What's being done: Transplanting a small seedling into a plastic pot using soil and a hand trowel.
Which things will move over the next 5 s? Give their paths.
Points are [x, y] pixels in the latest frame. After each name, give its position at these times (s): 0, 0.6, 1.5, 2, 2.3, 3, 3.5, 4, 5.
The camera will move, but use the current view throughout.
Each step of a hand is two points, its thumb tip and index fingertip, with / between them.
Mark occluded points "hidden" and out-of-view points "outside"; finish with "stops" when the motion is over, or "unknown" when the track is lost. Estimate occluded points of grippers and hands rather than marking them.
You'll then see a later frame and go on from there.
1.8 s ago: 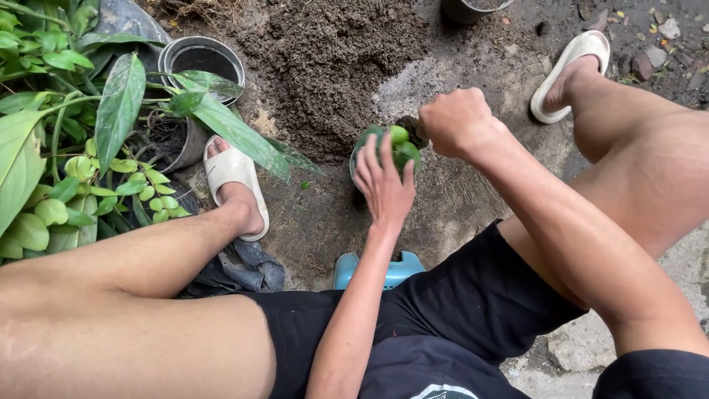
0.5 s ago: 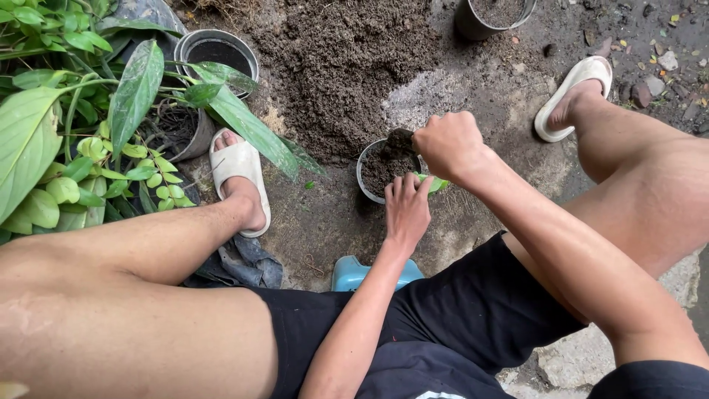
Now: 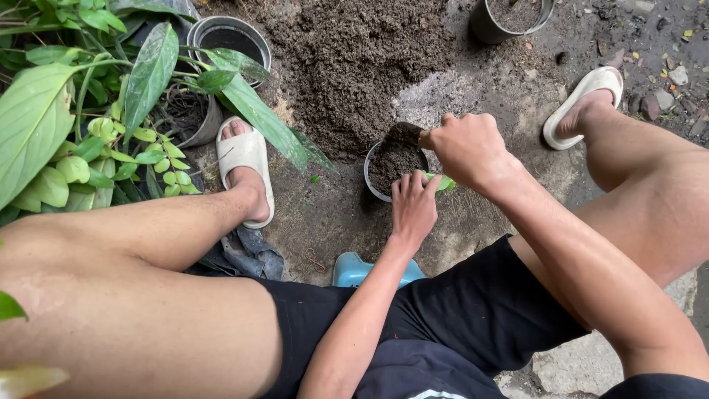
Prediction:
metal hand trowel with wooden handle: [413, 136] [416, 143] [421, 150] [417, 148] [420, 146] [426, 146] [426, 143] [463, 81] [414, 112]
small green seedling: [439, 182] [440, 183] [441, 184] [441, 183] [442, 183] [442, 182] [442, 183] [400, 147] [394, 141]
left hand: [424, 194]/[437, 183] [425, 195]/[437, 183] [426, 196]/[438, 183] [426, 197]/[439, 182] [427, 197]/[440, 183] [428, 198]/[439, 182] [427, 199]/[439, 183] [392, 152]/[377, 134] [385, 143]/[369, 128]
right hand: [446, 148]/[439, 150] [447, 149]/[442, 150] [434, 151]/[439, 154] [422, 150]/[432, 152] [425, 149]/[436, 152] [433, 151]/[440, 153] [438, 147]/[437, 146] [491, 108]/[497, 106] [414, 183]/[399, 159]

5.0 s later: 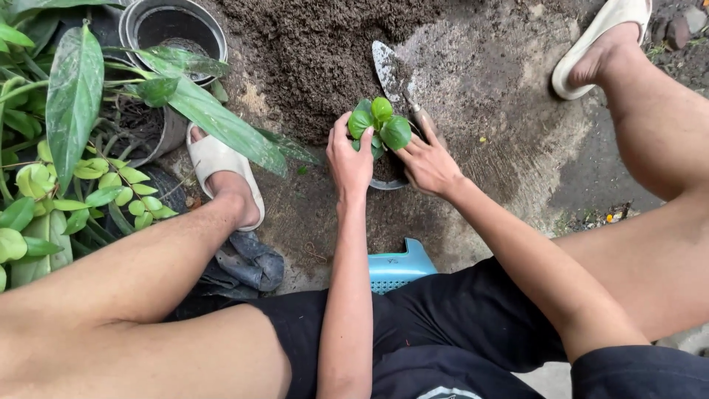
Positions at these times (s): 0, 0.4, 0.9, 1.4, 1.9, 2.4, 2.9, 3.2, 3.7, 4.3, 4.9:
right hand: [408, 166]/[388, 140] [402, 172]/[387, 146] [409, 165]/[393, 141] [387, 183]/[396, 144] [384, 179]/[393, 143] [410, 169]/[415, 101] [396, 170]/[390, 96] [401, 159]/[396, 104] [402, 177]/[396, 119] [386, 171]/[407, 91] [401, 181]/[396, 106]

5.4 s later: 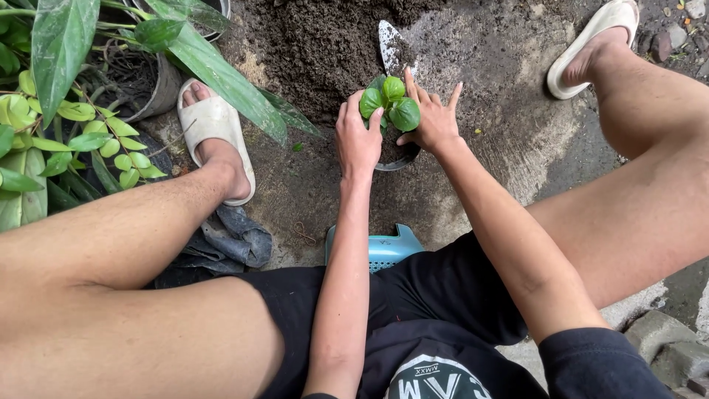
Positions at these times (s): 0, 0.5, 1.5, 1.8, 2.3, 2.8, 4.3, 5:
left hand: [378, 110]/[364, 91] [345, 129]/[334, 115] [407, 168]/[384, 139] [397, 167]/[381, 139] [402, 169]/[377, 133] [398, 180]/[379, 128] [390, 176]/[387, 123] [390, 176]/[370, 132]
right hand: [399, 149]/[407, 70] [396, 149]/[397, 91] [410, 155]/[395, 125] [401, 152]/[390, 123] stops

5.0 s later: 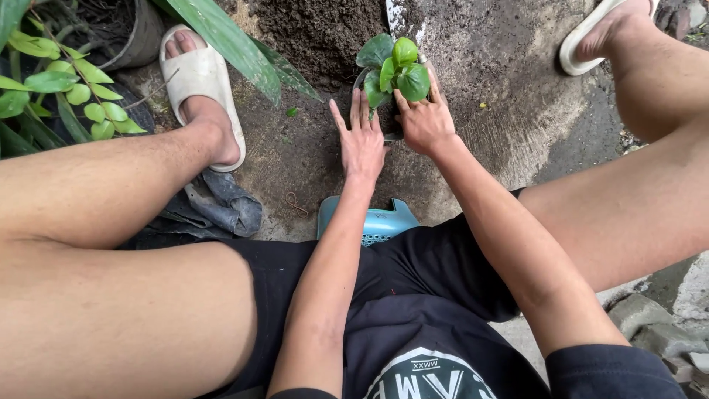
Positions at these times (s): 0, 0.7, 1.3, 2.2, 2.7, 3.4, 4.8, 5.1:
left hand: [390, 148]/[372, 99] [378, 144]/[381, 91] [383, 144]/[382, 88] [370, 143]/[378, 101] [369, 139]/[372, 110] [387, 141]/[382, 112] [378, 133]/[383, 99] [377, 140]/[385, 95]
right hand: [398, 115]/[394, 87] [387, 121]/[393, 89] [379, 122]/[393, 91] [391, 130]/[395, 97] [392, 132]/[397, 97] [397, 102]/[387, 83] [408, 125]/[396, 89] [401, 140]/[389, 101]

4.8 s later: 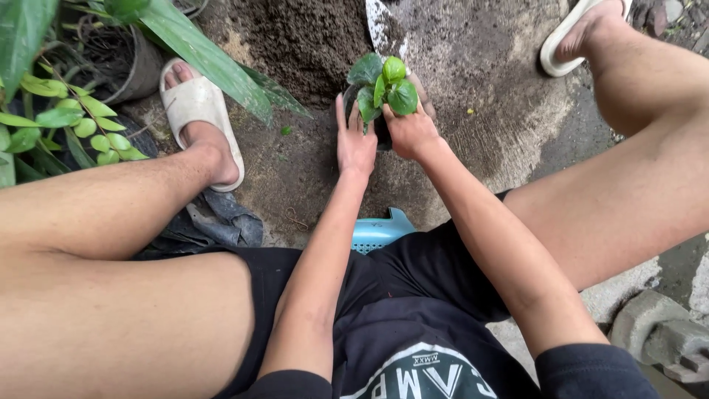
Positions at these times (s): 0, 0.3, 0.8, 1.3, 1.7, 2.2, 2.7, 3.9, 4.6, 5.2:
left hand: [368, 142]/[370, 109] [367, 149]/[372, 106] [363, 145]/[370, 109] [362, 170]/[363, 119] [338, 138]/[354, 106] [336, 120]/[342, 100] [340, 120]/[344, 104] [344, 120]/[345, 104] [344, 122]/[346, 105] [338, 117]/[340, 102]
right hand: [396, 133]/[382, 99] [391, 147]/[378, 112] [391, 133]/[380, 107] [392, 148]/[377, 121] [391, 151]/[365, 137] [387, 149]/[363, 137] [374, 148]/[351, 130] [366, 143]/[389, 112] [366, 143]/[392, 116] [388, 132]/[389, 120]

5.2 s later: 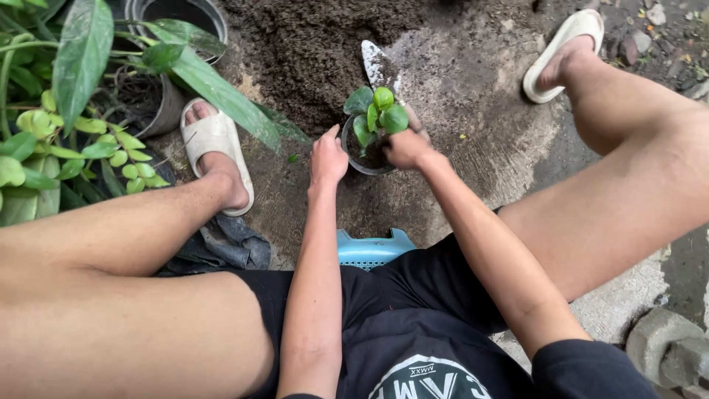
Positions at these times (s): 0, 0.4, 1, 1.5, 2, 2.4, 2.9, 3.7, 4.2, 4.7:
left hand: [338, 142]/[339, 129] [342, 145]/[340, 131] [339, 146]/[338, 128] [339, 148]/[334, 126] [349, 143]/[334, 124] [347, 151]/[331, 132] [381, 177]/[365, 152] [379, 176]/[372, 145] [383, 175]/[364, 139] [387, 180]/[361, 138]
right hand: [383, 154]/[385, 144] [383, 168]/[390, 105] [375, 161]/[387, 101] [371, 165]/[388, 95] [366, 161]/[397, 88] [382, 155]/[414, 88] [399, 168]/[391, 123] [384, 163]/[379, 137] [387, 173]/[379, 131] [391, 169]/[381, 128]

